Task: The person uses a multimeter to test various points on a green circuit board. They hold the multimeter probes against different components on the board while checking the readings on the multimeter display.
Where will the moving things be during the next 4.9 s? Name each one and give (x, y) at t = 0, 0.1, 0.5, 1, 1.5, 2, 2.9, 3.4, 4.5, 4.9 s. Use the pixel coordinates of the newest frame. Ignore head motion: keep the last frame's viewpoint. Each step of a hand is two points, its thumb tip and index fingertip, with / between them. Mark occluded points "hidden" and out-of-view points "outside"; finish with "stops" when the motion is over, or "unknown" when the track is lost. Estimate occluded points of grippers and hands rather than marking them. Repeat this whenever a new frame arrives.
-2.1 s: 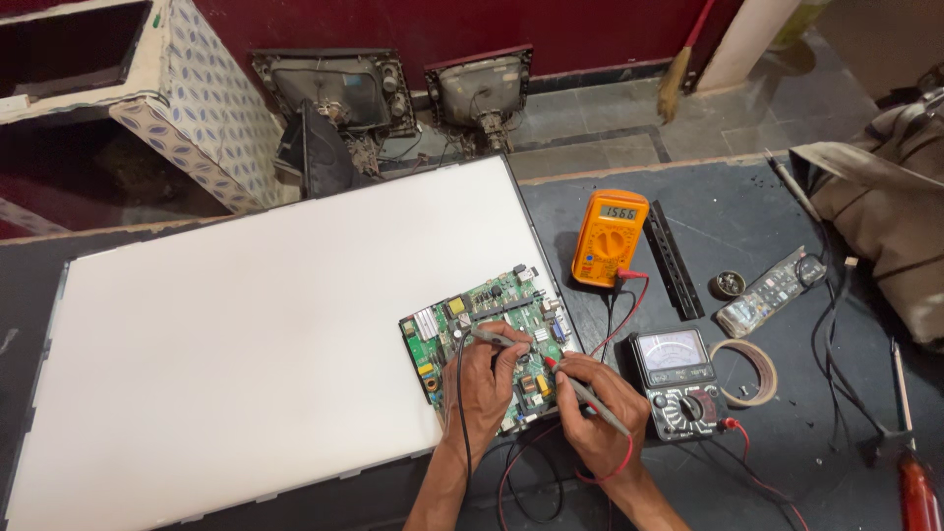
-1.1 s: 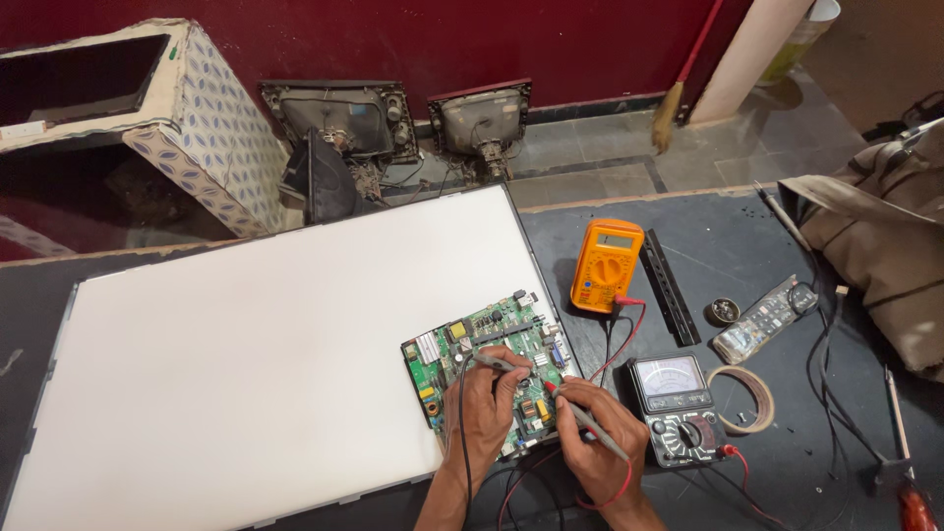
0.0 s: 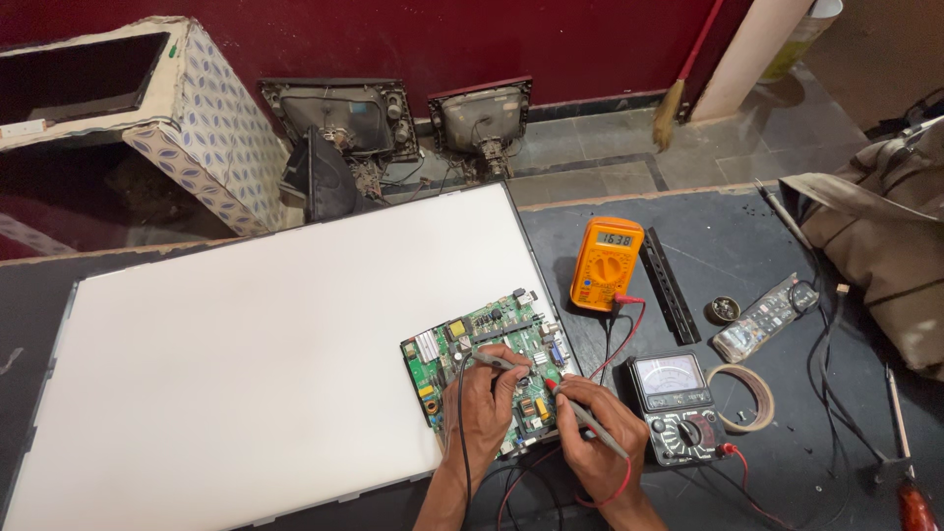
grey probe with black lead: (496, 361) (494, 361) (497, 362) (496, 361) (497, 360) (497, 362) (419, 365) (431, 356) (442, 360) (442, 363)
grey probe with red tip and lead: (587, 417) (587, 417) (588, 413) (598, 390) (586, 365) stops
left hand: (522, 364)/(516, 361) (522, 364)/(517, 361) (523, 363)/(515, 359) (523, 364)/(517, 359) (525, 364)/(519, 360) (524, 365)/(517, 360) (440, 355)/(439, 352) (450, 344)/(444, 340) (458, 349)/(454, 345) (457, 351)/(454, 346)
right hand: (562, 398)/(564, 389) (563, 396)/(565, 388) (562, 393)/(565, 382) (571, 375)/(572, 366) (560, 357)/(562, 350) (559, 355)/(559, 351) (556, 358)/(556, 349) (556, 359)/(557, 352) stops

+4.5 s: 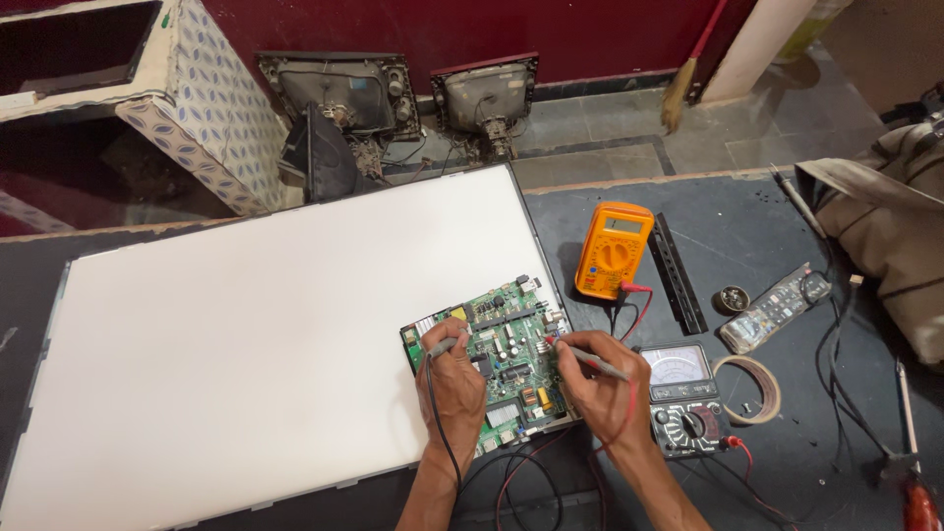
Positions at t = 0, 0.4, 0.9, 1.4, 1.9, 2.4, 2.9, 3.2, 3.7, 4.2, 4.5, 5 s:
grey probe with black lead: (443, 345) (443, 348) (443, 350) (440, 353) (442, 353) (444, 352) (443, 350) (443, 350) (444, 366) (465, 411) (463, 439) (463, 431)
grey probe with red tip and lead: (587, 357) (589, 357) (590, 355) (574, 338) (569, 326) (569, 324) (568, 324) (567, 324) (614, 310) (613, 314) stops
left hand: (459, 334)/(455, 330) (458, 336)/(455, 331) (458, 338)/(454, 334) (457, 341)/(452, 334) (458, 340)/(454, 335) (458, 339)/(455, 336) (459, 339)/(455, 335) (458, 338)/(454, 334) (464, 349)/(458, 345) (483, 392)/(478, 383) (485, 407)/(477, 398) (480, 401)/(470, 401)
right hand: (563, 347)/(565, 341) (565, 349)/(565, 343) (563, 347)/(565, 345) (551, 337)/(556, 333) (549, 333)/(556, 330) (547, 332)/(554, 328) (546, 331)/(555, 328) (546, 332)/(556, 329) (580, 311)/(583, 316) (573, 332)/(587, 336) (570, 338)/(589, 345) (571, 342)/(587, 349)

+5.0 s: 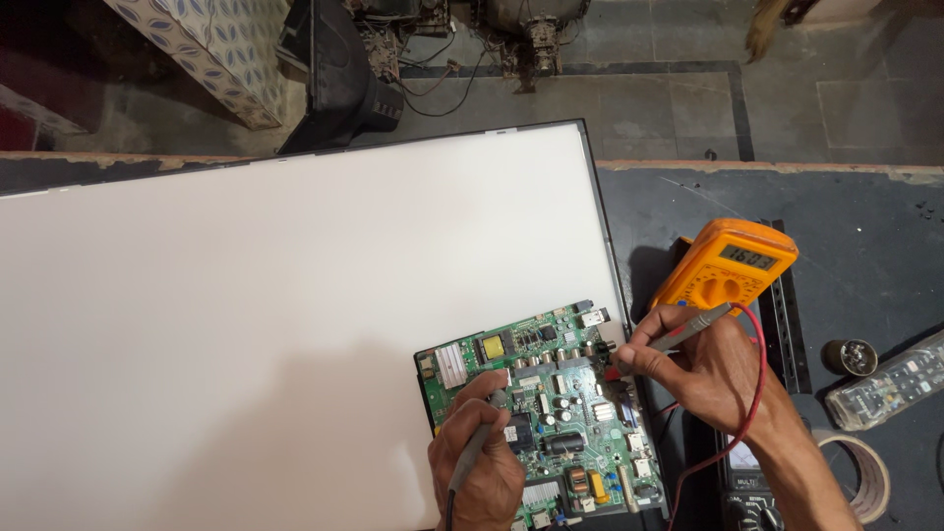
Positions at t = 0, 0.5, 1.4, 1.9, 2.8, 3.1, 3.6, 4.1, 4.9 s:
grey probe with black lead: (476, 441) (463, 417) (452, 330) (454, 327) (453, 328) (454, 328) (452, 329) (444, 326) (452, 330)
grey probe with red tip and lead: (674, 336) (637, 329) (595, 276) (598, 271) (600, 270) (599, 269) (599, 270) (588, 271) (599, 268)
left hand: (498, 407)/(487, 407) (487, 391)/(478, 387) (472, 319)/(470, 312) (475, 316)/(472, 309) (475, 317)/(473, 310) (475, 317)/(473, 309) (475, 318)/(472, 310) (467, 315)/(460, 309) (472, 320)/(469, 313)
right hand: (616, 353)/(634, 361) (595, 349)/(611, 347) (569, 298)/(580, 287) stops

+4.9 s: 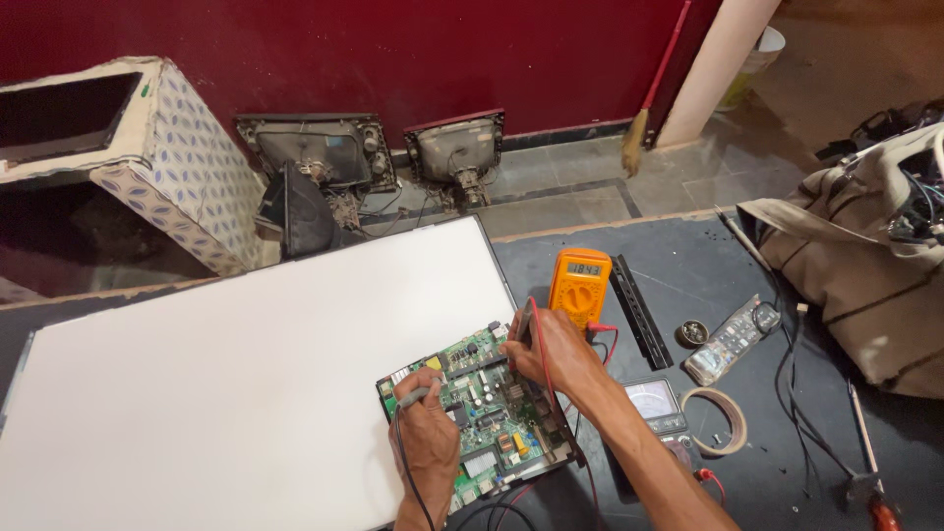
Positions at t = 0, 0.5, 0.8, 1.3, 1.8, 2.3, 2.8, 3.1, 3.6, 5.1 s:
grey probe with black lead: (415, 395) (413, 397) (413, 397) (413, 397) (402, 386) (408, 377) (420, 379) (417, 379) (408, 380) (411, 392)
grey probe with red tip and lead: (524, 324) (523, 324) (524, 324) (522, 325) (509, 323) (514, 322) (590, 516) (616, 522) (611, 482) (606, 446)
right hand: (505, 349)/(513, 341) (504, 348)/(512, 343) (504, 349)/(513, 343) (504, 349)/(513, 343) (493, 344)/(502, 338) (497, 337)/(504, 330) (568, 483)/(571, 489) (594, 491)/(598, 501) (581, 464)/(580, 448) (580, 429)/(577, 426)

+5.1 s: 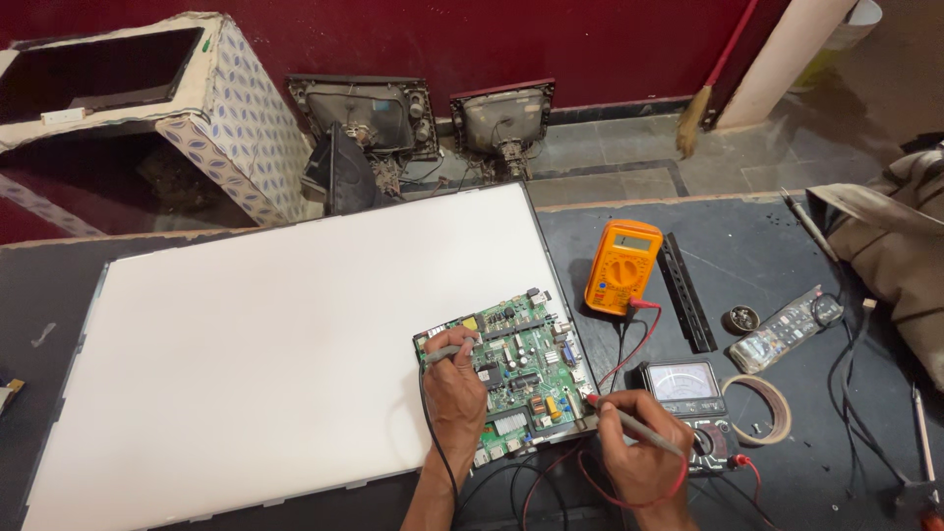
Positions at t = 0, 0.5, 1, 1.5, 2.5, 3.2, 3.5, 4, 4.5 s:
grey probe with red tip and lead: (636, 425) (624, 410) (635, 429) (663, 476) (598, 423) (595, 423) stops
right hand: (610, 406)/(607, 402) (597, 397)/(600, 403) (612, 410)/(608, 408) (631, 453)/(623, 445) (576, 405)/(573, 390) stops

